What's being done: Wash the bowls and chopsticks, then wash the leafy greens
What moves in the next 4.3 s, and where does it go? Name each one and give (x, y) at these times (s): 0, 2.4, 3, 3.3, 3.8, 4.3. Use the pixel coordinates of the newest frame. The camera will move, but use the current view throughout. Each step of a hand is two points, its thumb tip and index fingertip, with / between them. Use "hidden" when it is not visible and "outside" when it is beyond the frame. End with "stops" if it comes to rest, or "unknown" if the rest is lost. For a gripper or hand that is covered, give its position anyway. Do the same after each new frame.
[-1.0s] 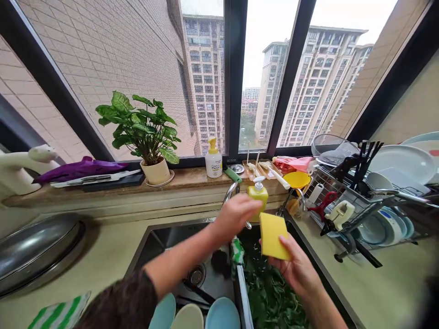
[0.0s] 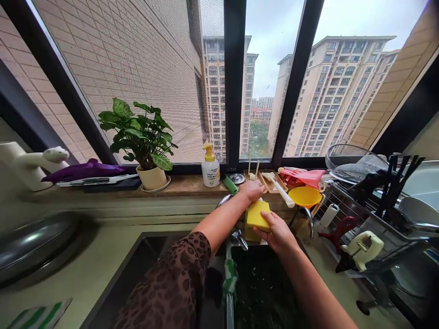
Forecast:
yellow and green sponge: (258, 215) (149, 307) outside outside outside outside
left hand: (263, 188)/(262, 191) outside/(140, 319) outside outside outside/(153, 327) outside/(155, 325)
right hand: (259, 211)/(260, 209) (147, 318)/(149, 316) outside outside outside outside

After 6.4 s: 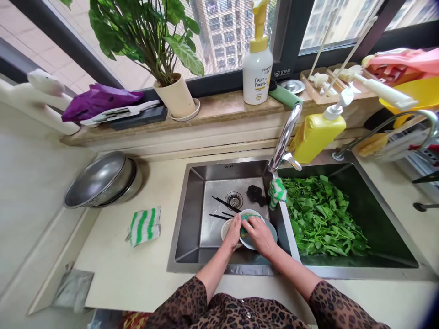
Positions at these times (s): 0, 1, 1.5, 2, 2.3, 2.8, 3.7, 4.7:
yellow and green sponge: (245, 227) (253, 229) (257, 231) (252, 228) (246, 229) (232, 230) (243, 229) hidden
light blue bowl: (250, 228) (232, 219) (248, 212) (233, 233) (228, 225) (240, 219) (227, 213) (240, 231)
left hand: (241, 216)/(245, 214) (228, 212)/(235, 203) (239, 224)/(237, 220) (233, 238)/(235, 231) (235, 238)/(235, 234) (244, 234)/(243, 227) (236, 224)/(236, 218) (234, 241)/(233, 222)

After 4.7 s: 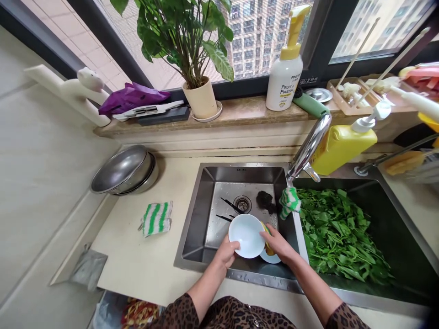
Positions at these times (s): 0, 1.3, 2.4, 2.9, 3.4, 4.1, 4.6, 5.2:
yellow and green sponge: hidden hidden (262, 241) (266, 241) (267, 243) (236, 231) hidden hidden
light blue bowl: (247, 236) (253, 228) (181, 193) (176, 191) (171, 188) stops
cream ribbed bowl: (244, 241) (244, 241) (244, 241) (244, 241) (231, 233) (221, 228) (205, 221) (211, 224)
left hand: (242, 246)/(241, 226) (245, 226)/(245, 216) (182, 201)/(178, 195) unknown

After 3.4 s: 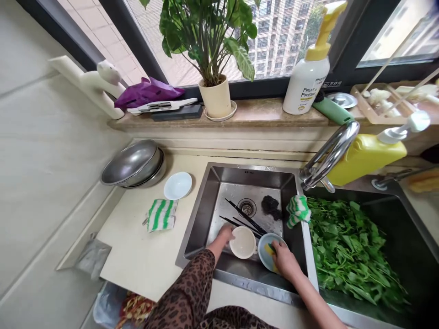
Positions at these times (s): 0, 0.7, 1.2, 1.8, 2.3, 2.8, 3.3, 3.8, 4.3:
yellow and green sponge: (271, 250) (240, 235) hidden hidden (228, 222) (245, 218) (237, 231) (228, 247) (247, 223)
cream ribbed bowl: (238, 240) (231, 236) (227, 228) (230, 231) (229, 234) (225, 232) (233, 230) (231, 229) (229, 221)
right hand: (277, 254)/(271, 247) (242, 231)/(240, 227) (221, 238)/(213, 241) (231, 234)/(229, 235) (231, 225)/(224, 222) (247, 219)/(243, 210) (225, 240)/(226, 247) (229, 238)/(227, 244) (243, 221)/(245, 220)

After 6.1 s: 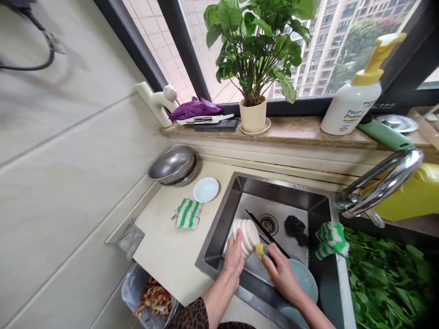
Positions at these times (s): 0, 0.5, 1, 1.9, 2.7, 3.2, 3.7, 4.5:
yellow and green sponge: (262, 250) (285, 268) (310, 276) (318, 293) (265, 254) (265, 258) (265, 263) (261, 230)
cream ribbed bowl: (246, 237) (229, 172) (223, 172) stops
light blue bowl: (300, 281) (300, 281) (300, 281) (303, 278) (286, 260) (280, 261) (275, 248) (271, 253)
left hand: (241, 229)/(247, 227) (229, 182)/(232, 180) (288, 267)/(284, 254) (287, 261)/(294, 261) (260, 242)/(264, 236) (258, 239)/(264, 234) (257, 238)/(258, 229) (256, 236)/(258, 228)
right hand: (264, 254)/(265, 261) (286, 263)/(286, 269) (313, 269)/(308, 273) (322, 286)/(316, 288) (266, 252)/(260, 245) (262, 252)/(259, 252) (259, 250)/(259, 252) (263, 244)/(259, 242)

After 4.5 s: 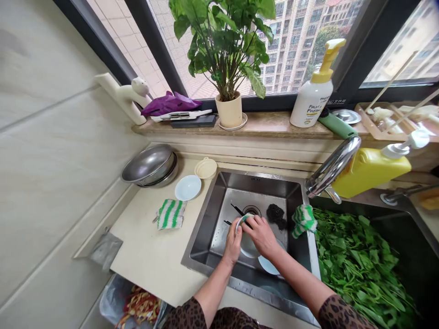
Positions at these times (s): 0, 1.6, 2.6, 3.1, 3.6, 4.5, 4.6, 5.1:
yellow and green sponge: (245, 219) hidden (244, 237) (265, 243) (260, 239) (277, 245) (280, 245) (280, 250)
light blue bowl: (249, 236) (245, 237) (253, 233) (254, 228) (250, 228) (186, 186) stops
left hand: (240, 226)/(242, 218) (243, 240)/(247, 237) (261, 254)/(261, 248) (263, 249)/(260, 236) (257, 238)/(258, 230) (194, 195)/(194, 196) (194, 194)/(194, 196) (255, 240)/(252, 231)

